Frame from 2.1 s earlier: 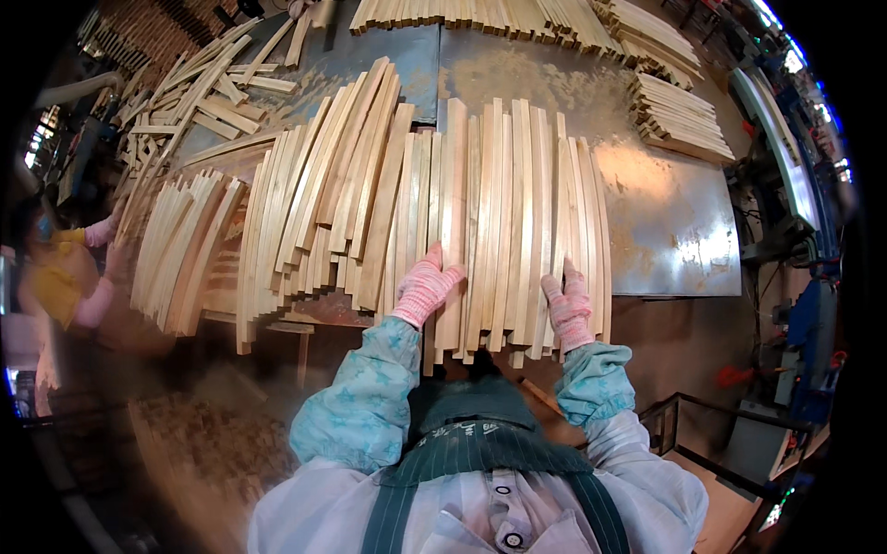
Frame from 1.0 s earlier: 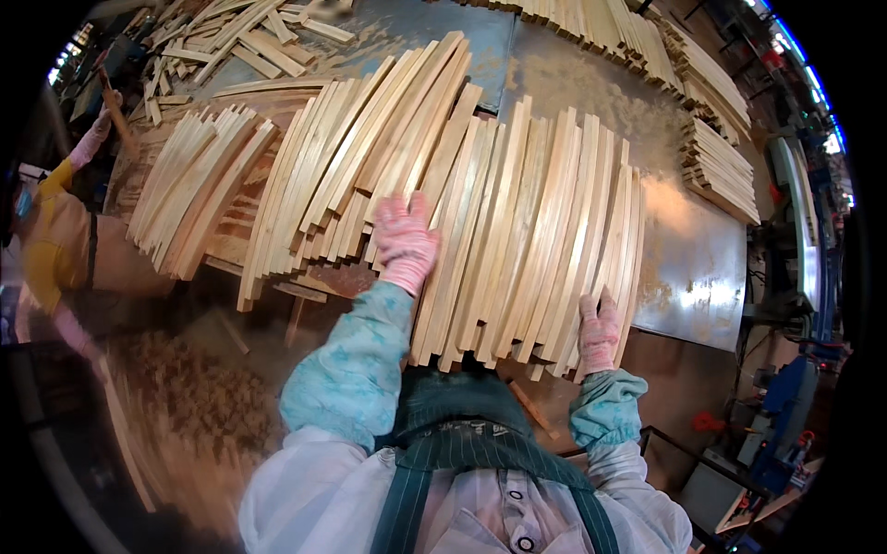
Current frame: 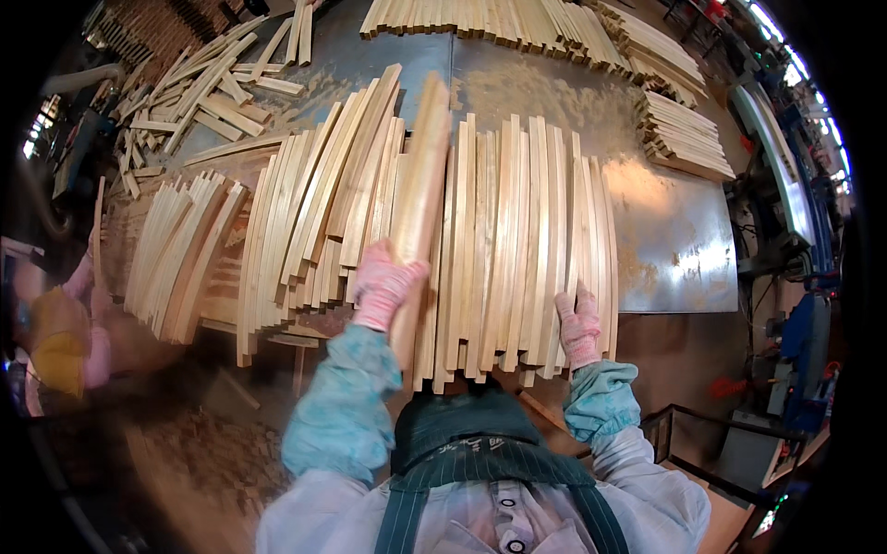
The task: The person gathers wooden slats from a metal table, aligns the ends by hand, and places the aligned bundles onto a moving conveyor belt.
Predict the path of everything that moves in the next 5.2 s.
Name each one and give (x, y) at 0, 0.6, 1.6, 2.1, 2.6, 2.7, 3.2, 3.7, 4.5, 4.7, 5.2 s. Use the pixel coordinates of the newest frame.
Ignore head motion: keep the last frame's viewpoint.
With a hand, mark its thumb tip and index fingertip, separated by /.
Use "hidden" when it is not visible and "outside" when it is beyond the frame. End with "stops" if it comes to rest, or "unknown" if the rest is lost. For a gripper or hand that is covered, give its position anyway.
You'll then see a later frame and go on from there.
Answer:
large bundle of pale wooden slats: (520, 249) (518, 239) (498, 248) (498, 248) (512, 246) (512, 247) (513, 250) (497, 273) (513, 282) (514, 273) (607, 283)
long wooden slat: (419, 215) (485, 211) (476, 199) (476, 199) (476, 199) (476, 199) (476, 199) hidden hidden hidden hidden
handful of wooden slats: (358, 152) (358, 152) (355, 152) (573, 178) (587, 250) hidden hidden hidden hidden hidden hidden
left hand: (424, 264)/(386, 242) (490, 285)/(462, 264) (340, 249)/(297, 227) (348, 271)/(309, 251) (434, 300)/(380, 288) (433, 298)/(381, 284) (402, 260)/(389, 234) (409, 272)/(384, 234) (393, 329)/(400, 327) (386, 333)/(392, 333) (511, 327)/(508, 318)
right hand: (559, 295)/(581, 279) (564, 280)/(588, 271) (348, 203)/(368, 196) (574, 271)/(588, 240) (570, 290)/(594, 267) (568, 288)/(591, 267) (614, 260)/(628, 241) (597, 263)/(604, 242) (584, 314)/(585, 281) (583, 316)/(583, 283) (679, 332)/(679, 302)

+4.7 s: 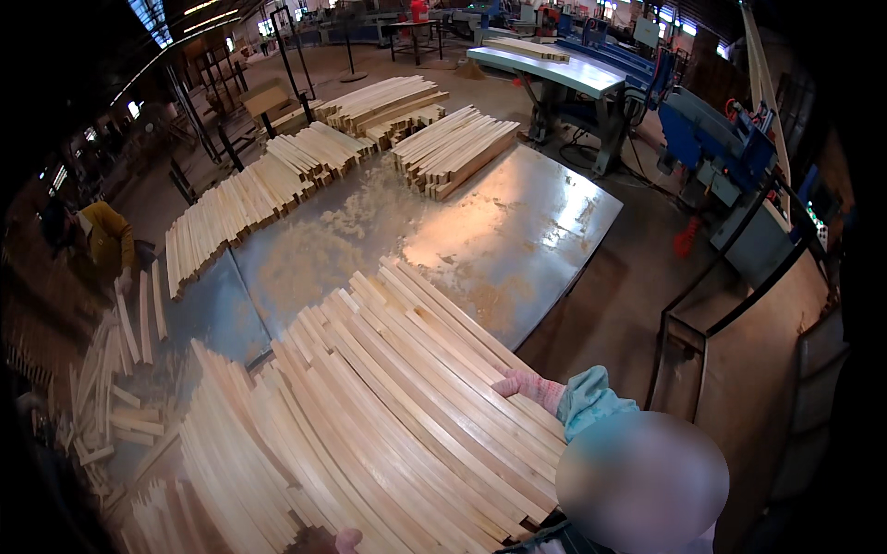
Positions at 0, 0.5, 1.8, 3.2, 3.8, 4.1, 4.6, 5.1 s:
large bundle of pale wooden slats: (405, 409) (482, 341) (601, 109) (433, 62) (424, 50) (433, 39) (464, 33) (527, 39)
left hand: (349, 532)/(361, 525) (423, 460)/(424, 451) (598, 113)/(588, 113) (433, 67)/(429, 75) (405, 44)/(407, 49) (405, 37)/(407, 42) (432, 25)/(441, 30) (506, 27)/(514, 34)
right hand: (484, 390)/(464, 360) (583, 300)/(561, 278) (641, 107)/(630, 103) (469, 48)/(456, 51) (462, 46)/(458, 47) (468, 34)/(464, 34) (486, 35)/(493, 35) (524, 46)/(536, 49)

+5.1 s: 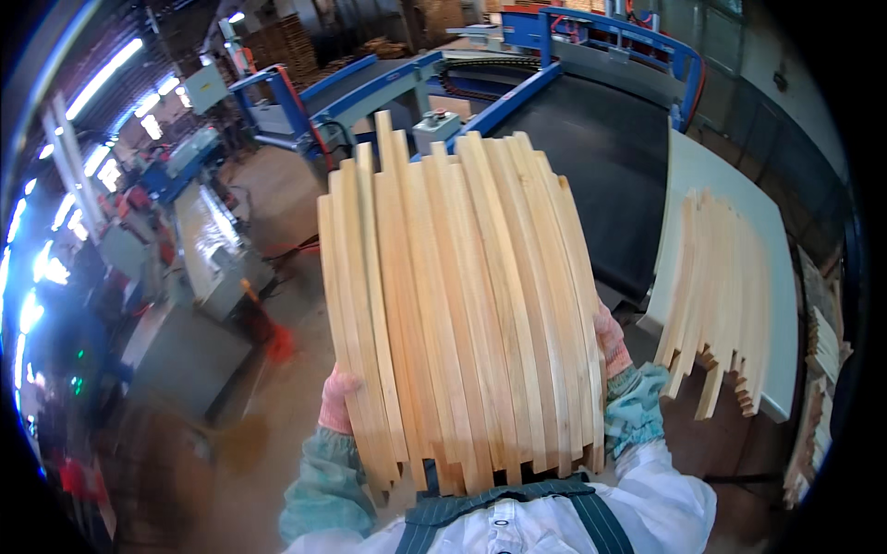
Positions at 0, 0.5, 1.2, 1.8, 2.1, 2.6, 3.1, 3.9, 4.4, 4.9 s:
large bundle of pale wooden slats: (464, 305) (547, 252) (527, 219) (526, 214) (531, 209) (570, 245) (563, 238) (545, 212) (655, 113) (655, 113)
small pile of wooden slats: (718, 298) (718, 298) (718, 298) (718, 298) (718, 298) (718, 298) (718, 298) (728, 269) (729, 276) (729, 266)
left hand: (356, 377)/(378, 348) (455, 188)/(477, 192) (469, 169)/(476, 162) (484, 164)/(478, 153) (496, 171)/(486, 156) (610, 211)/(591, 186) (604, 237)/(605, 207) (487, 175)/(490, 151) (432, 134)/(426, 122) (445, 138)/(437, 113)
right hand: (579, 317)/(571, 282) (614, 252)/(619, 239) (585, 200)/(595, 197) (567, 198)/(602, 194) (572, 188)/(595, 183) (666, 269)/(657, 264) (665, 257)/(670, 248) (676, 284)/(690, 288) (692, 312)/(718, 296) (691, 299)/(718, 292)

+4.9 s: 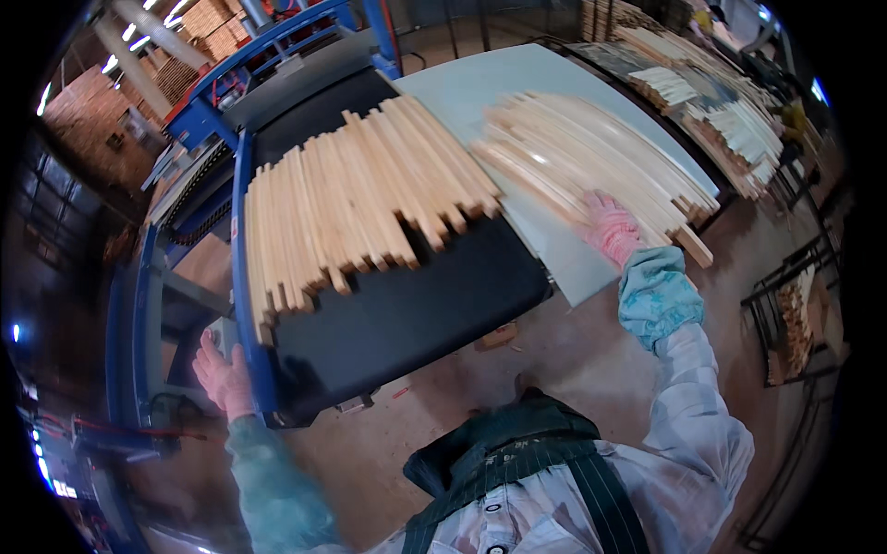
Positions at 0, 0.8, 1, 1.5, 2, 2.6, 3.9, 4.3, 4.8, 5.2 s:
small pile of wooden slats: (589, 166) (603, 185) (598, 182) (559, 158) stops
left hand: (242, 348)/(208, 333) (592, 250)/(543, 233) (569, 237)/(513, 227) (680, 337)/(688, 298) (705, 491)/(720, 484) (732, 466)/(740, 462) (783, 327)/(779, 318) (759, 254)/(752, 246) (701, 163)/(692, 157) (632, 99)/(619, 95)
right hand: (580, 226)/(593, 192) (655, 178)/(659, 163) (652, 183)/(657, 184) (699, 362)/(703, 358) (666, 507)/(661, 508) (690, 476)/(684, 477) (763, 345)/(758, 343) (749, 275)/(745, 276) (741, 137)/(739, 135) (653, 70)/(649, 67)

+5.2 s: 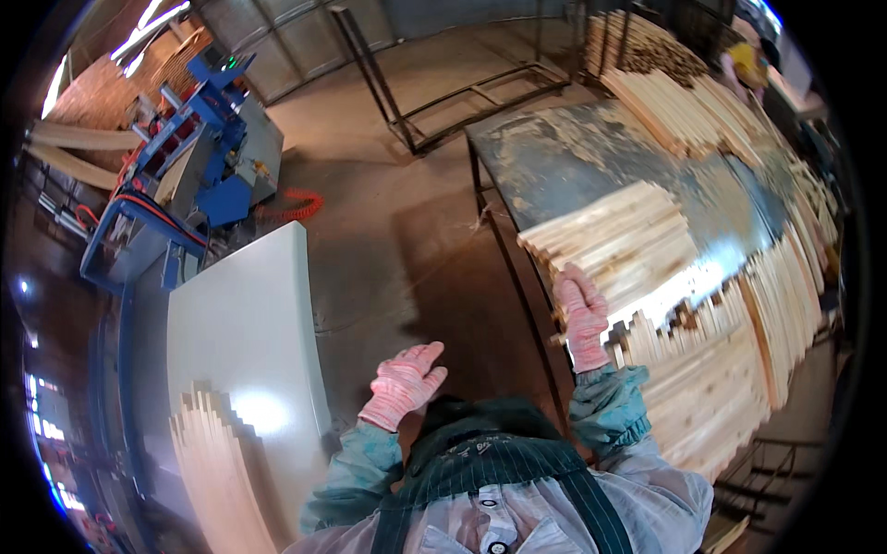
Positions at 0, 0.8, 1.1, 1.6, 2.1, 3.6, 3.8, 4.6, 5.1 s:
second bundle of pale wooden slats: hidden hidden hidden (655, 116) (655, 116) (656, 116) (650, 132) (635, 104) (627, 97)
left hand: (442, 371)/(436, 346) (395, 176)/(399, 169) (407, 121)/(415, 116) (478, 80)/(493, 81) (532, 67)/(545, 73) (642, 86)/(640, 99) (646, 86)/(642, 101) (653, 104)/(643, 116) (645, 97)/(637, 109)
right hand: (565, 286)/(566, 269) (499, 184)/(519, 181) (496, 131)/(505, 134) (507, 141)/(518, 153) (549, 109)/(558, 123) (611, 120)/(609, 125) (610, 120)/(608, 127) (597, 100)/(598, 111) (582, 97)/(584, 102)

